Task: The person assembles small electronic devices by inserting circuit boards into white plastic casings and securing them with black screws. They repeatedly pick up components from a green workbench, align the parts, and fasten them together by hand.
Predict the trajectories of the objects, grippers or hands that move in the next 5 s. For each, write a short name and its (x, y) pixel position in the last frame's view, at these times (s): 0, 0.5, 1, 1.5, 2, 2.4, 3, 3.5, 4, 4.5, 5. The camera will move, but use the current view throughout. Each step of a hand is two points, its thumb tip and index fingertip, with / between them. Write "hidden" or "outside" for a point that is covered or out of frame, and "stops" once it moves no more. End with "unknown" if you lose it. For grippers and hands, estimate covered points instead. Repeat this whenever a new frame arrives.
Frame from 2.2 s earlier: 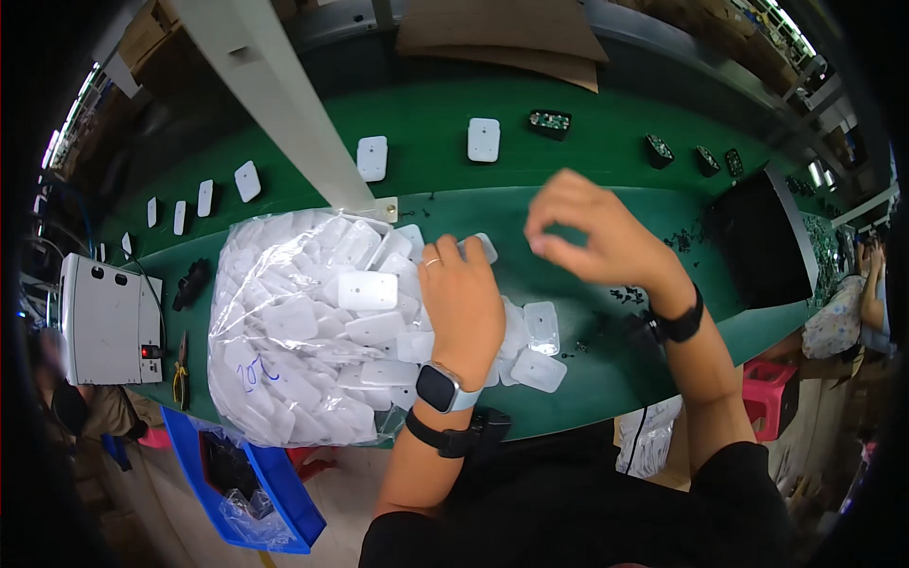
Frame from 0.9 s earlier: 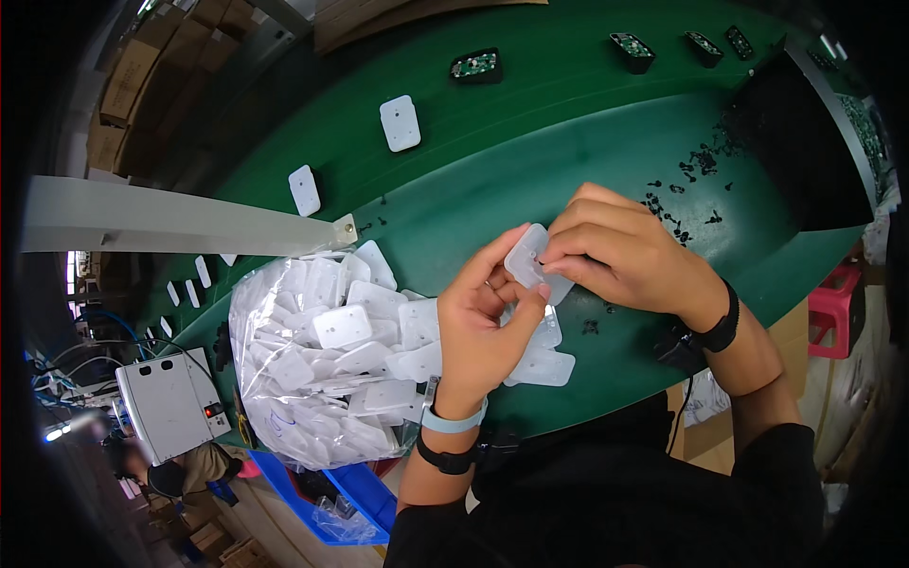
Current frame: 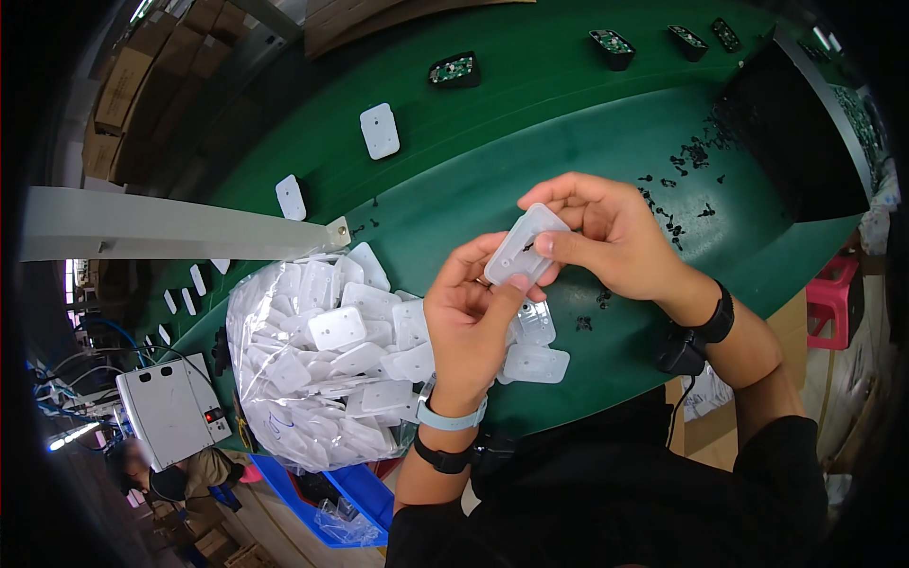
white plastic cover: (525, 247) (506, 268) (495, 274) (617, 134) (667, 161) (638, 170) (555, 195) (528, 194) (490, 82) (473, 98) (473, 98)
black housing with circuit board: (453, 71) (453, 71) (453, 71) (436, 84) (460, 147) (511, 202) (525, 202) (504, 202) (490, 89) (453, 90) (453, 90)
small black pin: (530, 246) (521, 266) (532, 241) (595, 125) (619, 147) (599, 157) hidden hidden hidden hidden hidden
left hand: (520, 271)/(514, 235) (509, 268)/(507, 249) (516, 260)/(524, 227) (431, 104)/(424, 67) (463, 133)/(466, 115) (448, 192)/(485, 155) (529, 229)/(494, 182) (520, 218)/(485, 181) (537, 308)/(505, 279) (534, 376)/(545, 342) (494, 288)/(467, 244)
right hand: (542, 242)/(522, 206) (534, 291)/(513, 238) (539, 283)/(512, 202) (615, 147)/(581, 96) (649, 168)/(585, 114) (616, 179)/(565, 129) (547, 252)/(524, 172) (546, 235)/(534, 192) (500, 100)/(503, 77) (604, 323)/(604, 318) (588, 268)/(587, 265)

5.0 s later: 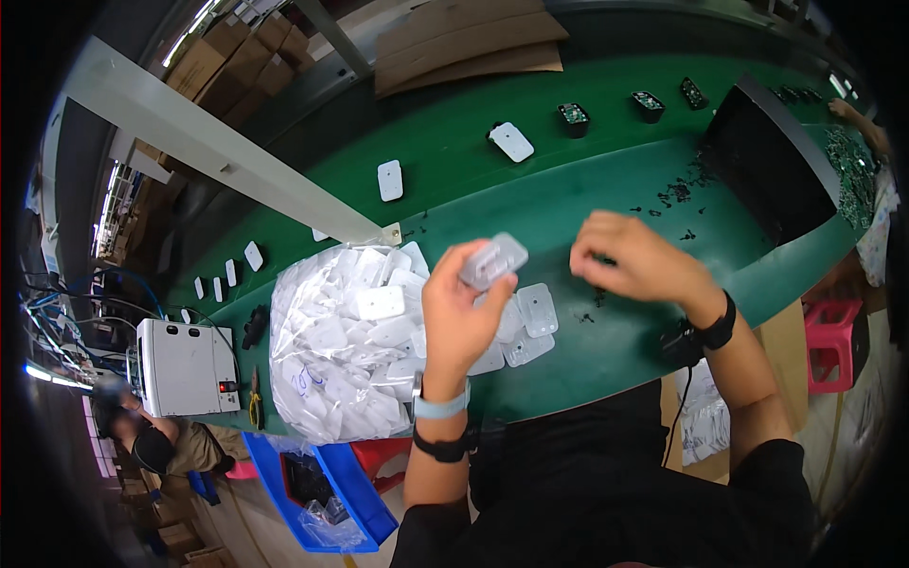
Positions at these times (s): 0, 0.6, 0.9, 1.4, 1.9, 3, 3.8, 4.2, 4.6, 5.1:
white plastic cover: (493, 261) (525, 215) (536, 220) (547, 224) (552, 230) (652, 135) (599, 183) (584, 195) (567, 192) (570, 202)
black housing with circuit board: (572, 119) (572, 119) (572, 119) (572, 119) (572, 119) (533, 126) (553, 197) (559, 196) (553, 201) (542, 211)
small black pin: hidden (548, 236) (549, 242) (549, 242) (547, 247) (622, 141) (582, 185) hidden hidden hidden
left hand: (513, 278)/(496, 242) (537, 239)/(519, 213) (544, 247)/(524, 217) (548, 265)/(533, 218) (543, 259)/(532, 227) (551, 141)/(504, 125) (547, 207)/(528, 178) (557, 205)/(543, 178) (546, 214)/(530, 188) (550, 235)/(529, 197)
right hand: (585, 267)/(584, 265) (555, 242)/(559, 232) (558, 245)/(565, 234) (566, 246)/(566, 233) (558, 248)/(551, 212) (652, 143)/(604, 118) (589, 188)/(567, 165) (575, 210)/(555, 177) (567, 223)/(557, 196) (561, 243)/(563, 209)

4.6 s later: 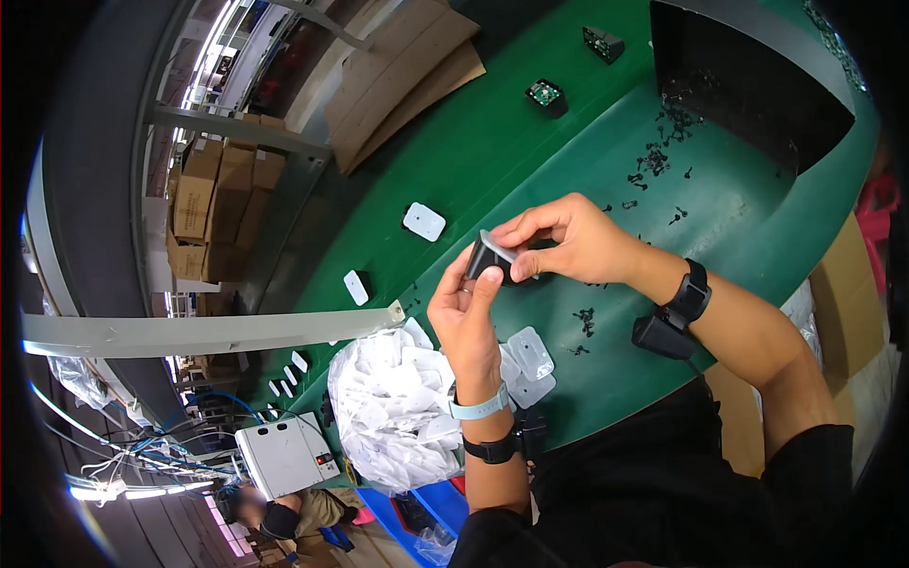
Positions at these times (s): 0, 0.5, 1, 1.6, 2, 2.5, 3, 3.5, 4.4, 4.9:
white plastic cover: (423, 222) (423, 222) (423, 222) (423, 222) (423, 222) (423, 222) (423, 222) (423, 222) (383, 259) (372, 279)
black housing with circuit board: (409, 214) (409, 214) (409, 214) (409, 214) (409, 214) (409, 214) (409, 214) (409, 214) (375, 258) (366, 283)
white plastic cover: (500, 248) (502, 267) (508, 276) (507, 279) (502, 270) (498, 285) (512, 313) (480, 229) (428, 203) (428, 203)
black housing with circuit board: (490, 263) (474, 279) (472, 285) (475, 291) (466, 274) (479, 275) (489, 297) (490, 233) hidden hidden
left hand: (496, 271)/(479, 243) (504, 294)/(477, 256) (514, 305)/(479, 266) (516, 308)/(481, 272) (498, 290)/(469, 255) (488, 297)/(465, 263) (502, 317)/(471, 281) (495, 269)/(444, 252) (435, 295)/(412, 293) (419, 296)/(395, 294)
right hand: (514, 276)/(500, 248) (513, 302)/(503, 267) (519, 310)/(507, 270) (526, 318)/(508, 277) (514, 305)/(501, 266) (518, 292)/(497, 256) (520, 314)/(498, 279) (497, 223)/(476, 198) (412, 248)/(409, 223) (423, 255)/(411, 227)

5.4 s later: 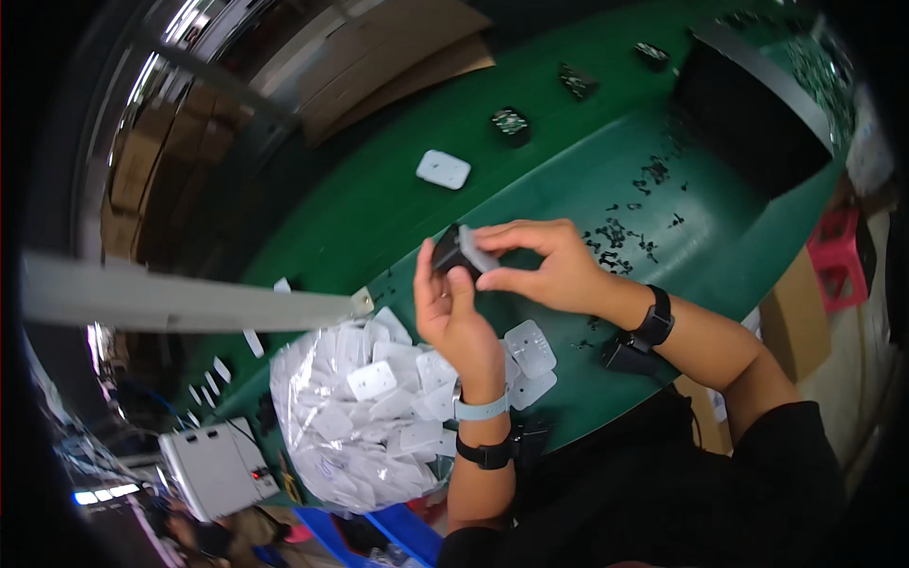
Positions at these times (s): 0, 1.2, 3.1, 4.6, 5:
white plastic cover: (477, 251) (488, 252) (422, 279) (356, 246) (356, 246)
black housing with circuit board: (453, 251) (457, 264) (428, 245) hidden hidden
white plastic cover: hidden hidden hidden (461, 253) (479, 267)
left hand: (456, 266)/(431, 237) (458, 273)/(429, 245) (451, 269)/(419, 250) (448, 271)/(436, 265) (479, 269)/(463, 264)
right hand: (487, 284)/(482, 245) (490, 294)/(482, 249) (464, 261)/(435, 222) (593, 345)/(594, 340) (595, 344)/(596, 336)

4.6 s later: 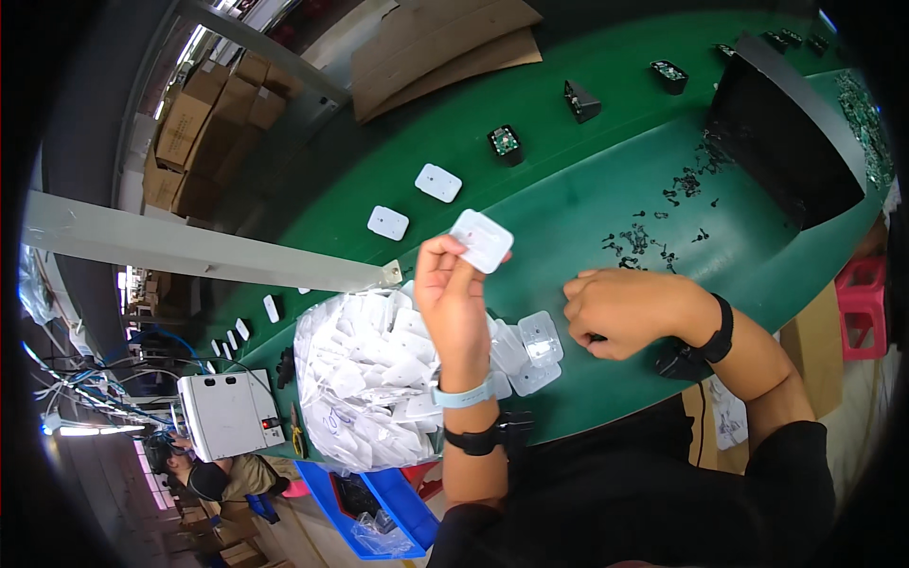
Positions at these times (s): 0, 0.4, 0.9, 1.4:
white plastic cover: (481, 240) (497, 255) (501, 244) (524, 240)
left hand: (467, 256)/(456, 249) (497, 257)/(483, 251) (507, 253)/(480, 230) (521, 256)/(506, 231)
right hand: (599, 346)/(601, 341) (601, 345)/(604, 338) (588, 372)/(586, 362) (580, 319)/(582, 311)

